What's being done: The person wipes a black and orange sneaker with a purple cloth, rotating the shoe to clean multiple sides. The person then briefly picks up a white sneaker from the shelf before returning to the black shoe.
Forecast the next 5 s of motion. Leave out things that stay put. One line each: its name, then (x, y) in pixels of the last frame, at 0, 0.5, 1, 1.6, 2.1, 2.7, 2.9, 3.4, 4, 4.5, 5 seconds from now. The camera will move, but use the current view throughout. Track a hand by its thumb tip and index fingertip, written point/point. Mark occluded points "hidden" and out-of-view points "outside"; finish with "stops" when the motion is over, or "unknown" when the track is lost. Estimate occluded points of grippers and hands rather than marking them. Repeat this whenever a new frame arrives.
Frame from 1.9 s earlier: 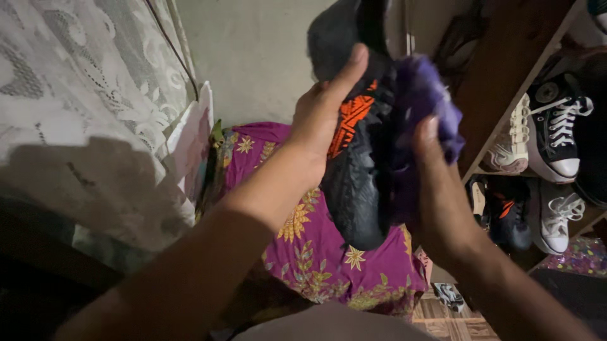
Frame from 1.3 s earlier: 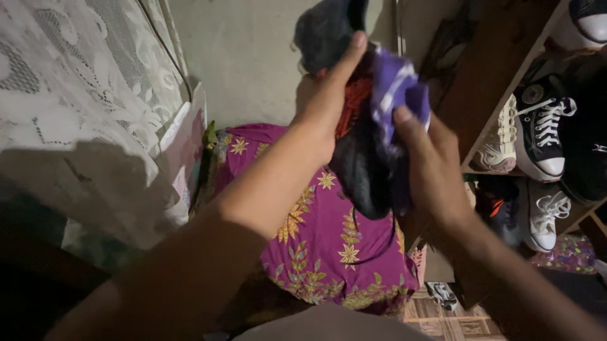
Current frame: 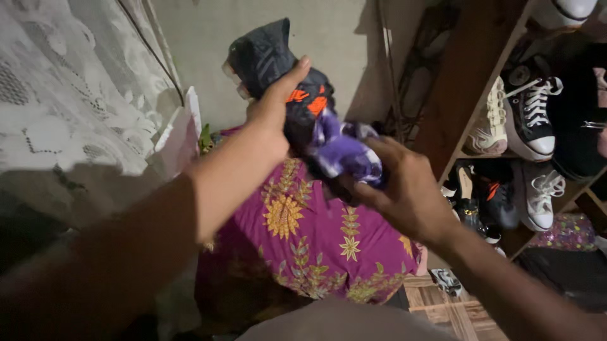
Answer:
black and orange cleat shoe: (302, 104) (288, 99) (356, 159) (340, 175) (348, 168) (482, 182) (531, 212) (536, 228) (491, 216) (496, 203) (502, 201)
purple checked cloth: (346, 152) (339, 120) (398, 175) (381, 123) (390, 209) (531, 190) (598, 173) outside outside (551, 205) (551, 208)
left hand: (299, 63)/(300, 83) (316, 92)/(300, 108) (348, 107)/(355, 127) (326, 122)/(337, 140) (314, 112)/(367, 133) (522, 137)/(455, 125) (573, 154)/(502, 149) (576, 168)/(508, 180) (463, 156)/(510, 164) (476, 149)/(528, 167) (504, 159)/(493, 167)
right hand: (347, 187)/(350, 143) (333, 158)/(340, 112) (386, 128)/(346, 163) (347, 162)/(370, 143) (386, 230)/(409, 199) (510, 211)/(506, 204) (582, 187)/(565, 170) (596, 148)/(578, 155) outside (559, 223)/(549, 200) (566, 218)/(542, 189)

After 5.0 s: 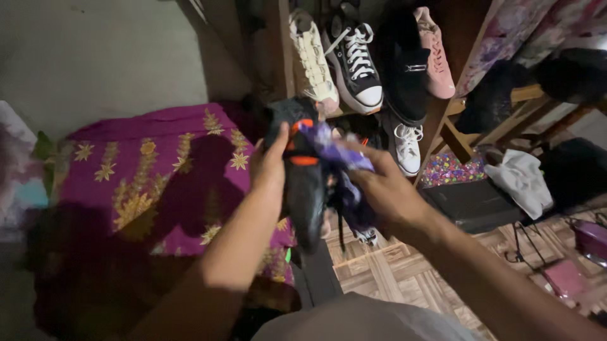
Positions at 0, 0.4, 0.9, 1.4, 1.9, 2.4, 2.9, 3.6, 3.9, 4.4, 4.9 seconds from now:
black and orange cleat shoe: (303, 166) (365, 189) (360, 174) (312, 148) (312, 126) (310, 135) (286, 89) (358, 89) (353, 102) (349, 117) (342, 140)
purple checked cloth: (343, 166) (364, 117) (369, 83) (372, 152) (341, 174) (381, 150) (367, 100) (436, 55) (425, 65) (421, 81) (410, 104)
left hand: (291, 122)/(296, 131) (354, 139)/(347, 134) (355, 137)/(342, 133) (303, 109)/(300, 121) (299, 98)/(301, 115) (290, 120)/(301, 124) (283, 93)/(294, 101) (334, 115)/(335, 117) (329, 119)/(334, 125) (336, 139)/(340, 132) (325, 144)/(327, 143)
right hand: (352, 174)/(339, 148) (385, 121)/(367, 103) (378, 106)/(369, 94) (380, 160)/(369, 153) (351, 203)/(328, 158) (371, 165)/(378, 135) (343, 141)/(350, 72) (442, 41)/(442, 31) (436, 58)/(439, 47) (431, 72)/(432, 58) (421, 96)/(418, 88)

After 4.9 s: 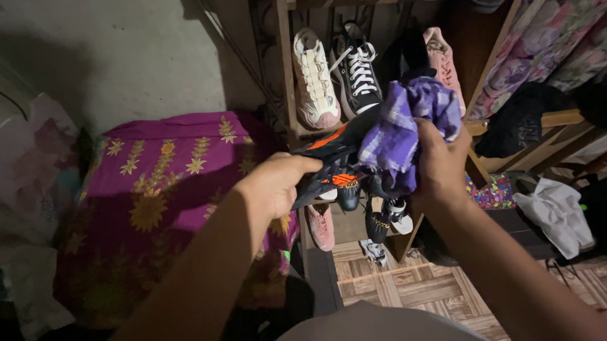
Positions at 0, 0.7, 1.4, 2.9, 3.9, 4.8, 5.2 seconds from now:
black and orange cleat shoe: (337, 159) (360, 154) (305, 79) (302, 127) (305, 172) (373, 122) (343, 74)
purple checked cloth: (408, 128) (411, 99) (379, 150) (415, 59) (346, 152) (405, 129) (416, 128)
left hand: (321, 162)/(324, 161) (326, 141)/(348, 135) (267, 69)/(302, 61) (358, 171)/(343, 153) (359, 199)/(356, 199) (329, 91)/(377, 98) (280, 37)/(353, 35)
right hand: (419, 121)/(418, 112) (417, 88)/(414, 78) (386, 143)/(392, 113) (417, 79)/(404, 35) (360, 185)/(331, 162) (402, 148)/(396, 101) (428, 143)/(421, 116)

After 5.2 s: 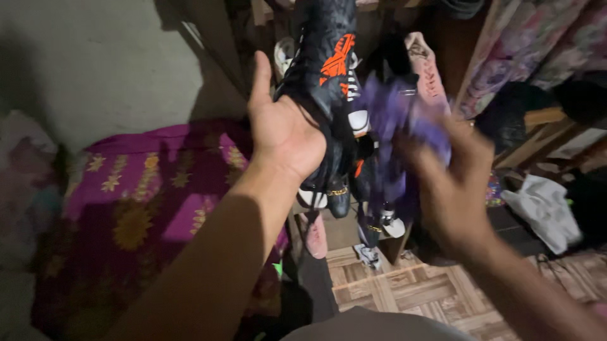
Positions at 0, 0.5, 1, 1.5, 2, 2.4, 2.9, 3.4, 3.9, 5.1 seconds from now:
black and orange cleat shoe: (324, 85) (338, 81) (368, 107) (331, 137) (312, 161) (347, 159) (388, 141) (318, 139) (268, 136) (298, 135)
purple checked cloth: (398, 133) (370, 175) (452, 23) (417, 63) (350, 132) (413, 113) (429, 62) (353, 168) (283, 187) (348, 252)
left hand: (261, 54)/(331, 47) (294, 61)/(346, 59) (349, 93)/(370, 84) (382, 150)/(369, 137) (374, 184)/(369, 172) (376, 121)/(397, 127) (312, 127)/(381, 115) (255, 141)/(321, 120) (201, 116)/(274, 108) (260, 136)/(325, 125)
right hand: (411, 147)/(402, 121) (374, 187)/(355, 145) (426, 44)/(443, 16) (415, 90)/(412, 49) (359, 161)/(336, 135) (420, 158)/(416, 106) (428, 105)/(416, 59) (371, 202)/(346, 165) (291, 228)/(284, 186) (396, 167)/(340, 156)

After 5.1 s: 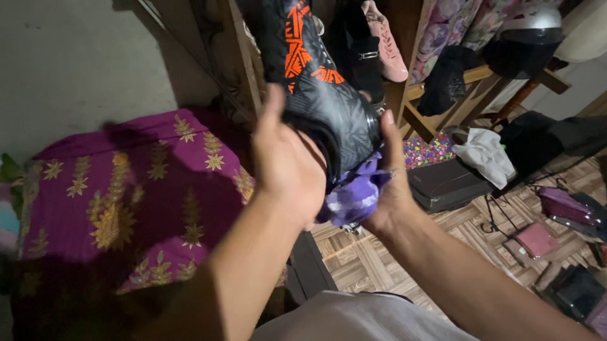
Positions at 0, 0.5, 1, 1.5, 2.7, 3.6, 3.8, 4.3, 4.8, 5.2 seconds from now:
black and orange cleat shoe: (313, 81) (286, 65) (246, 63) (249, 102) (229, 107) (315, 75) (359, 96) (370, 71) (380, 66) (368, 69)
purple checked cloth: (355, 194) (345, 187) (333, 59) (351, 116) (302, 126) (360, 172) (382, 170) (424, 98) (458, 20) (410, 51)
left hand: (281, 82)/(335, 71) (355, 135)/(323, 129) (311, 85)/(321, 118) (318, 76)/(324, 89) (273, 83)/(298, 91) (359, 108)/(368, 112) (345, 89)/(359, 93) (375, 108)/(369, 100) (400, 98)/(361, 79) (391, 102)/(357, 91)
right hand: (393, 110)/(337, 111) (362, 97)/(315, 119) (325, 83)/(342, 29) (357, 71)/(351, 66) (315, 163)/(295, 119) (403, 69)/(356, 90) (433, 53)/(371, 96) (397, 84)/(393, 59) outside (412, 88)/(407, 47)

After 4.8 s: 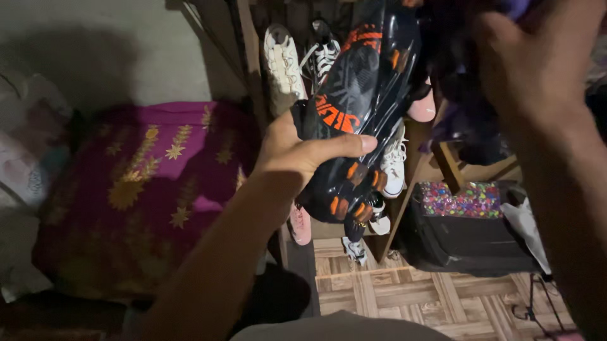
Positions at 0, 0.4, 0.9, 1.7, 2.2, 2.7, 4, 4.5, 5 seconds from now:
black and orange cleat shoe: (358, 104) (346, 106) (348, 137) (338, 77) (305, 90) (335, 106) (350, 119) (346, 139) (322, 100)
purple checked cloth: (469, 66) (408, 92) (429, 33) (299, 131) (338, 165) (377, 177) (392, 198) (382, 212) (362, 180)
left hand: (366, 147)/(344, 112) (357, 149)/(336, 125) (344, 178)/(318, 74) (295, 144)/(282, 76) (248, 101)/(257, 50) (234, 75)/(223, 67) (271, 126)/(277, 129) (296, 143)/(295, 115) (288, 71)/(292, 104)
right hand: (471, 22)/(475, 5) (403, 134)/(407, 85) (414, 64)/(423, 48) (328, 166)/(306, 125) (322, 100)/(288, 98) (356, 98)/(326, 95) (384, 115)/(333, 106) (375, 145)/(336, 132) (349, 101)/(317, 87)

